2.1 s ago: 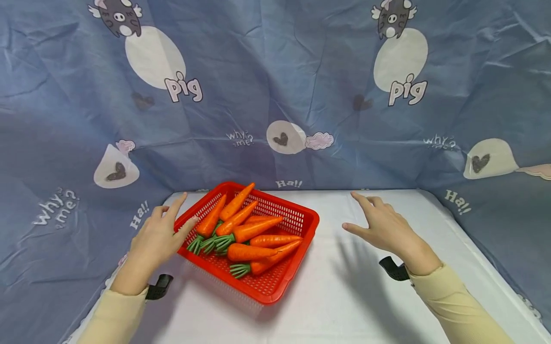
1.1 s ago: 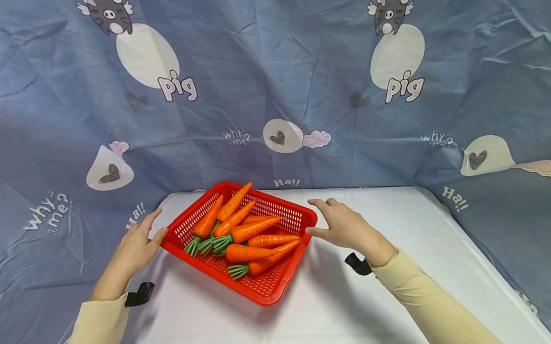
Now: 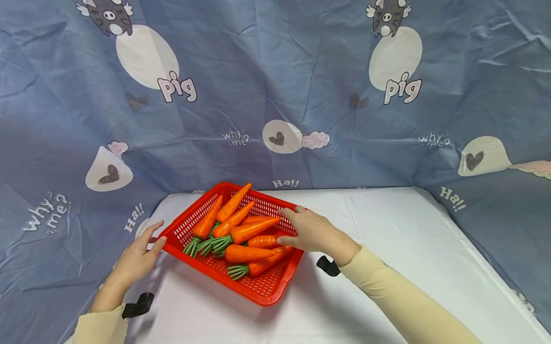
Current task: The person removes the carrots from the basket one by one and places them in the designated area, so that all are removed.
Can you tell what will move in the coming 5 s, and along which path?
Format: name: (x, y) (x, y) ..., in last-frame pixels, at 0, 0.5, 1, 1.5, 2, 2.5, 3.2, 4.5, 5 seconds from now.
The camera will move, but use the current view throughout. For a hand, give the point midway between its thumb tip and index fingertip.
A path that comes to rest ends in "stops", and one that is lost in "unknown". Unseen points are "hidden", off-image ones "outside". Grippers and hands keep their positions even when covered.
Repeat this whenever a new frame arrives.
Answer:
orange toy carrot: (245, 254) (245, 254) (245, 254) (245, 254) (241, 253) (240, 253) (245, 256) (243, 246) (244, 239)
left hand: (160, 230) (162, 232) (161, 232) (164, 237) stops
right hand: (272, 226) (256, 233) (242, 243) (237, 252) (237, 254) (236, 255) (236, 254) (236, 243) (240, 237)

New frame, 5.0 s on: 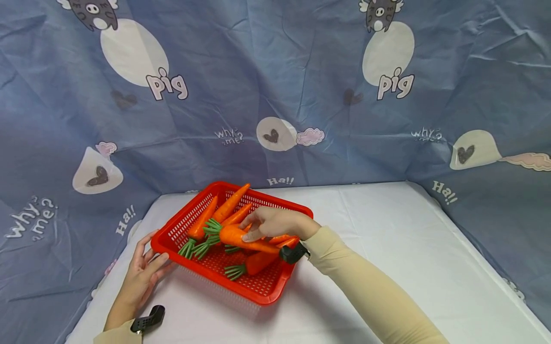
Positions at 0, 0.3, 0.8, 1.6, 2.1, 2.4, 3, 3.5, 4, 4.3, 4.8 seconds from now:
orange toy carrot: (241, 239) (247, 233) (259, 221) (285, 207) (301, 200) (310, 199) (324, 206) (332, 214) (335, 220) stops
right hand: (236, 237) (239, 229) (252, 217) (278, 202) (293, 196) (303, 195) (318, 203) (327, 210) (330, 216) stops

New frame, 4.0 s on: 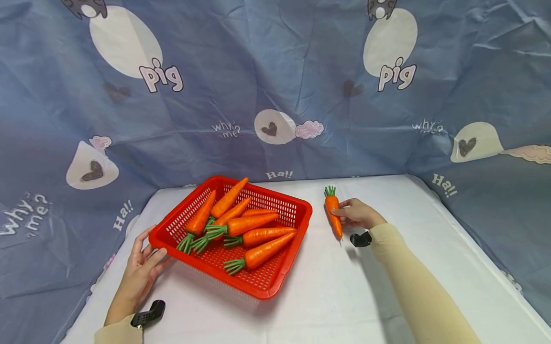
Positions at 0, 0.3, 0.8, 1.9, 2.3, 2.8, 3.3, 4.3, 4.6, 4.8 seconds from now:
orange toy carrot: (334, 214) (333, 214) (329, 217) (327, 218) (326, 217) (327, 217) (325, 217) (322, 217) (314, 224) (314, 224)
right hand: (329, 210) (328, 211) (328, 212) (327, 211) (327, 211) (327, 209) (328, 209) (329, 206) (330, 198) (328, 193)

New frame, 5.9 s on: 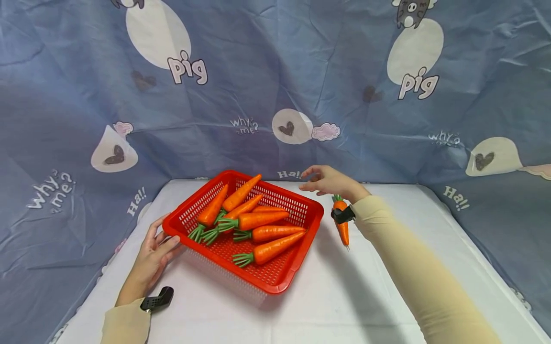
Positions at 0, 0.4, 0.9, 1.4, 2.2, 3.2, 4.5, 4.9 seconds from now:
orange toy carrot: (259, 219) (259, 219) (259, 219) (257, 221) (255, 226) (256, 222) (264, 209) (272, 204)
right hand: (295, 183) (271, 190) (251, 208) (247, 222) (245, 226) (246, 224) (257, 209) (263, 203)

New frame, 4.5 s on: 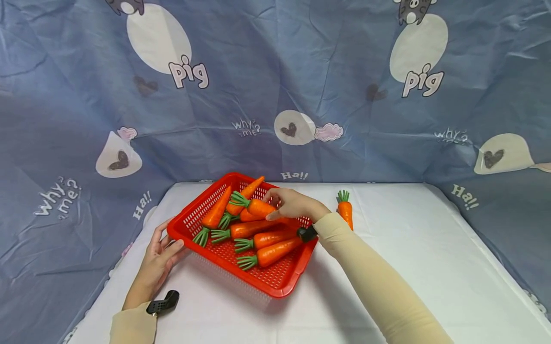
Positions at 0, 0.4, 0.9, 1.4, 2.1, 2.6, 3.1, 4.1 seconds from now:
orange toy carrot: (268, 211) (275, 206) (285, 199) (295, 192) (315, 187) (330, 192) (340, 200) (358, 212)
right hand: (260, 211) (266, 205) (276, 197) (285, 188) (306, 183) (322, 188) (333, 196) (351, 209)

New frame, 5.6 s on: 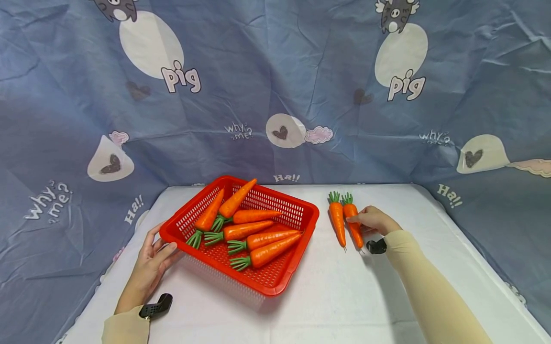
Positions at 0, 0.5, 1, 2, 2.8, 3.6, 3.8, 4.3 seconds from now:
right hand: (347, 222) (347, 222) (347, 220) (349, 218) (349, 215) (348, 206) (344, 201) (322, 187)

